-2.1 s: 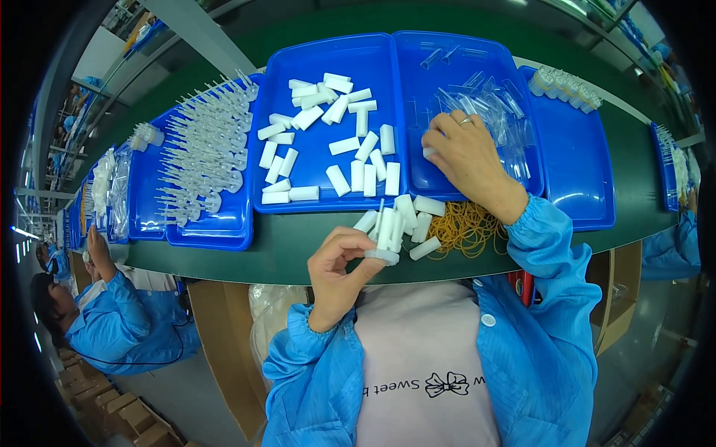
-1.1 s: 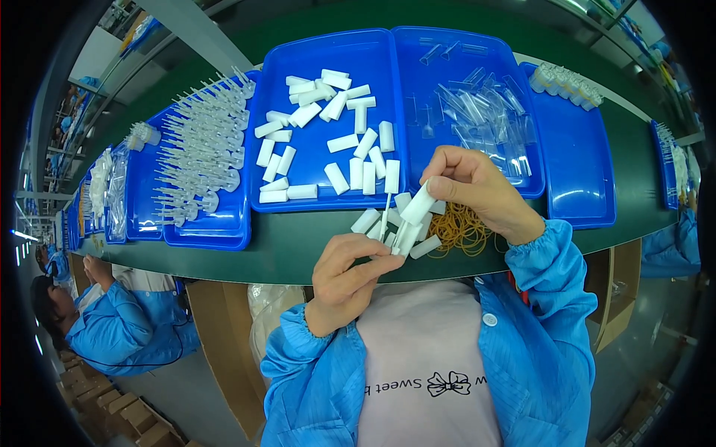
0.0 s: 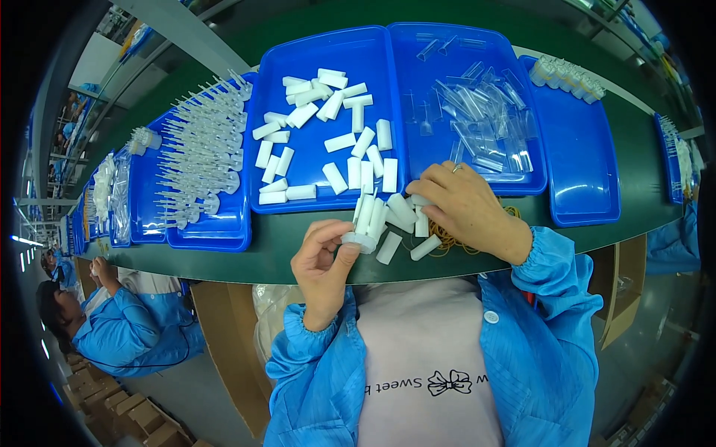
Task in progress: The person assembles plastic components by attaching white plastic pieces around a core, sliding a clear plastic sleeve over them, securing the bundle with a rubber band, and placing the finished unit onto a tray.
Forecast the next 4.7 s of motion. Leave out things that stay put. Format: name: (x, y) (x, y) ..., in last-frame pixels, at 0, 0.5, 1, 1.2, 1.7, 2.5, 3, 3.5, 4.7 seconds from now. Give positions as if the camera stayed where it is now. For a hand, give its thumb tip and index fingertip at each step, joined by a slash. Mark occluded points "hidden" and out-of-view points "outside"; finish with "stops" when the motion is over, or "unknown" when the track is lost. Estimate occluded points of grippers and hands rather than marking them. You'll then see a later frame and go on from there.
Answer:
white pronged plastic core: (365, 225) (407, 243) (405, 240) (401, 240) (401, 247) (337, 224) (358, 235) (393, 243) (347, 216)
white plastic piece: (422, 200) (431, 181) (413, 194) (417, 198) (407, 241) hidden hidden hidden hidden
white plastic piece: hidden hidden hidden hidden hidden (399, 208) (411, 198) (414, 187) hidden
left hand: (358, 246)/(350, 226) (391, 268)/(396, 255) (399, 268)/(408, 255) (391, 268)/(404, 259) (390, 265)/(379, 245) (332, 249)/(313, 237) (348, 258)/(335, 241) (381, 270)/(388, 259) (333, 237)/(325, 224)
right hand: (429, 212)/(414, 191) (426, 164)/(416, 171) (415, 169)/(400, 181) (420, 173)/(410, 184) (407, 221)/(413, 227) (387, 220)/(382, 198) (407, 199)/(412, 189) (417, 162)/(416, 162) (426, 231)/(419, 222)

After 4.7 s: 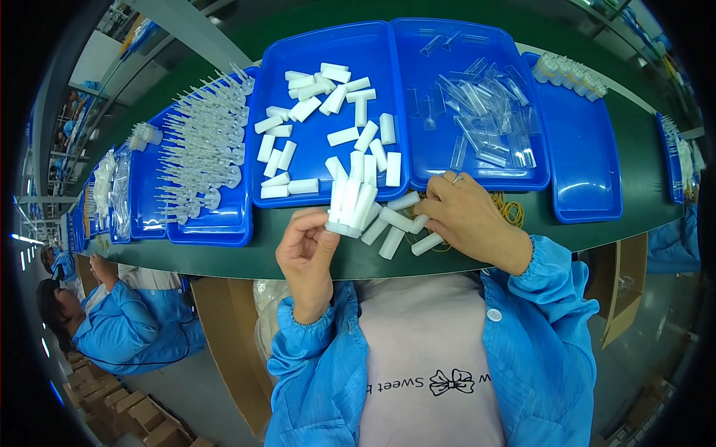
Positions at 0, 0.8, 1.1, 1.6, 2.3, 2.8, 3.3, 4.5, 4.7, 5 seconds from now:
white pronged plastic core: (350, 210) (408, 241) (410, 241) (411, 243) (416, 251) (407, 241) (402, 246) (362, 227) stops
white plastic piece: (420, 222) (432, 193) (432, 206) (423, 237) hidden hidden hidden hidden hidden hidden
left hand: (335, 231)/(328, 218) (387, 270)/(405, 256) (388, 271)/(410, 257) (395, 273)/(412, 263) (407, 277)/(392, 234) (407, 267)/(379, 219) (401, 269)/(378, 229) (337, 251)/(343, 198) stops
right hand: (429, 225)/(422, 217) (442, 171)/(429, 183) (439, 181)/(424, 196) (432, 228)/(433, 220) (427, 245)/(433, 236) (438, 229)/(424, 216) (419, 247)/(395, 227) (432, 131)/(430, 128) (428, 135)/(422, 129) (439, 131)/(427, 119)

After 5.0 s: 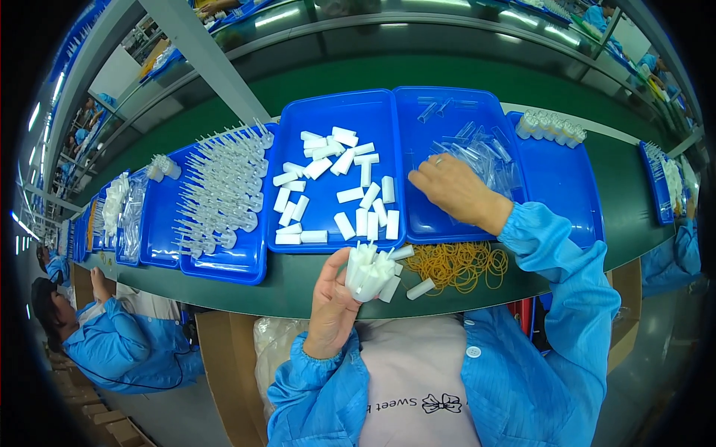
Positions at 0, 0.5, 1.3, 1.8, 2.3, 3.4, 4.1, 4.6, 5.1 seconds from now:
white pronged plastic core: (368, 274) (383, 274) (384, 274) (390, 275) (396, 272) (389, 272) (390, 268) (390, 258) (390, 260)
clear plastic sleeve: hidden (441, 240) (430, 247) (421, 251) (420, 250) (403, 278) (400, 275) hidden hidden
left hand: (341, 289)/(350, 246) (370, 293)/(356, 251) (361, 294)/(364, 259) (376, 296)/(379, 273) (380, 290)/(389, 271) (380, 293)/(365, 269) (383, 292)/(364, 268) (380, 280)/(356, 247) (379, 282)/(356, 249)
right hand: (431, 190)/(420, 179) (447, 249)/(441, 220) (441, 253)/(442, 227) (430, 255)/(430, 233) (428, 254)/(428, 232) (418, 275)/(420, 263) (414, 272)/(413, 260) (448, 201)/(450, 172) (434, 225)/(429, 205)

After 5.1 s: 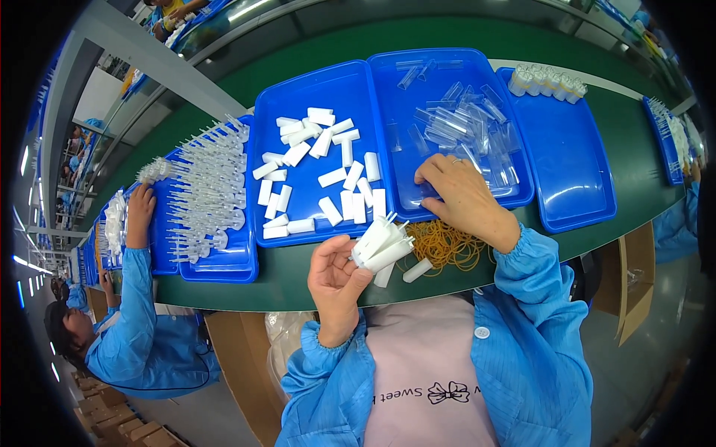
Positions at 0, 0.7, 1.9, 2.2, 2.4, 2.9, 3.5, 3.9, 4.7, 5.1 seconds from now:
white pronged plastic core: (380, 245) (381, 245) (394, 255) (399, 258) (397, 256) (381, 250) (386, 248) (395, 252) (389, 247) (385, 243)
clear plastic sleeve: hidden (453, 208) (424, 232) (426, 229) (427, 226) (426, 229) (425, 234) (415, 249) (398, 255) hidden
left hand: (371, 270)/(344, 237) (375, 269)/(355, 234) (389, 282)/(377, 252) (393, 286)/(386, 254) (393, 284)/(385, 253) (380, 279)/(349, 242) (371, 267)/(361, 238) (385, 278)/(367, 251) (384, 275)/(365, 243) (371, 270)/(353, 232)
right hand: (429, 200)/(421, 178) (442, 205)/(439, 184) (425, 230)/(427, 182) (425, 230)/(423, 189) (426, 230)/(424, 190) (441, 229)/(438, 209) (439, 238)/(438, 218) (430, 251)/(431, 233) (415, 250)/(410, 237) (402, 136)/(398, 105)

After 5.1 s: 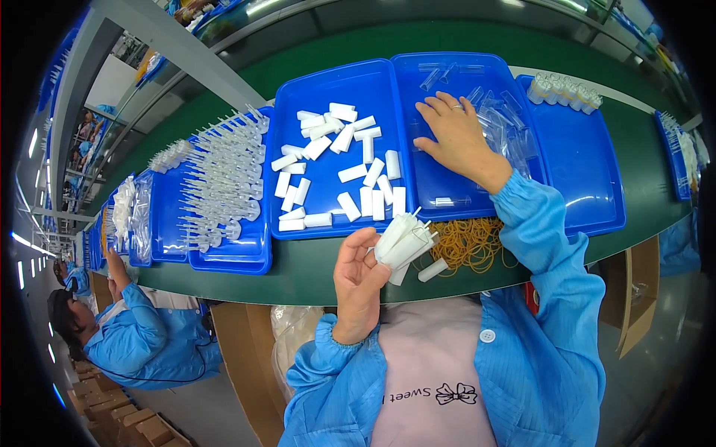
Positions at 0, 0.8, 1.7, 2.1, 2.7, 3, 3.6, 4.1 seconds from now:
white pronged plastic core: (402, 241) (397, 242) (405, 251) (408, 249) (401, 246) (396, 244) (402, 249) (408, 260)
clear plastic sleeve: hidden (438, 191) (440, 214) (432, 217) (434, 222) (437, 224) (425, 242) (417, 266)
left hand: (387, 267)/(369, 229) (388, 271)/(362, 234) (400, 283)/(379, 250) (403, 280)/(394, 247) (394, 275)/(388, 243) (387, 270)/(367, 235) (388, 271)/(373, 245) (397, 282)/(383, 256)
right hand: (420, 137)/(418, 106) (441, 188)/(426, 158) (441, 230)/(438, 187) (442, 221)/(437, 190) (451, 220)/(441, 203) (451, 219)/(447, 209) (443, 240)/(439, 225) (435, 267)/(431, 251)

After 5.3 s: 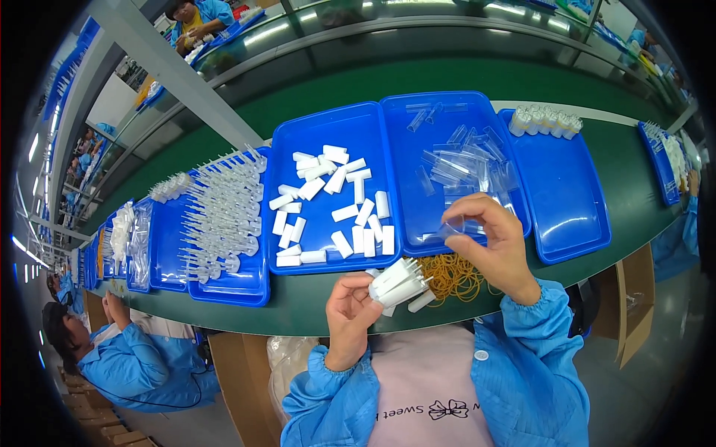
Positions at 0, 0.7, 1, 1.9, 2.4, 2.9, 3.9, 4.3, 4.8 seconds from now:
white pronged plastic core: (396, 283) (389, 284) (389, 282) (395, 286) (399, 287) (404, 287) (411, 289) (414, 289) (404, 280)
clear plastic sleeve: (444, 231) (424, 254) (430, 252) (430, 258) (448, 250) (440, 257) (446, 256) (444, 256) (440, 259)
left hand: (381, 305)/(369, 281) (376, 311)/(356, 278) (371, 312)/(357, 273) (386, 314)/(372, 284) (391, 315)/(376, 285) (394, 318)/(380, 290) unknown
right hand: (449, 242)/(448, 219) (425, 266)/(431, 234) (433, 262)/(438, 231) (423, 272)/(432, 243) (450, 259)/(463, 228) (446, 262)/(454, 231) (448, 263)/(457, 232) (443, 263)/(452, 231) (446, 265)/(454, 238)

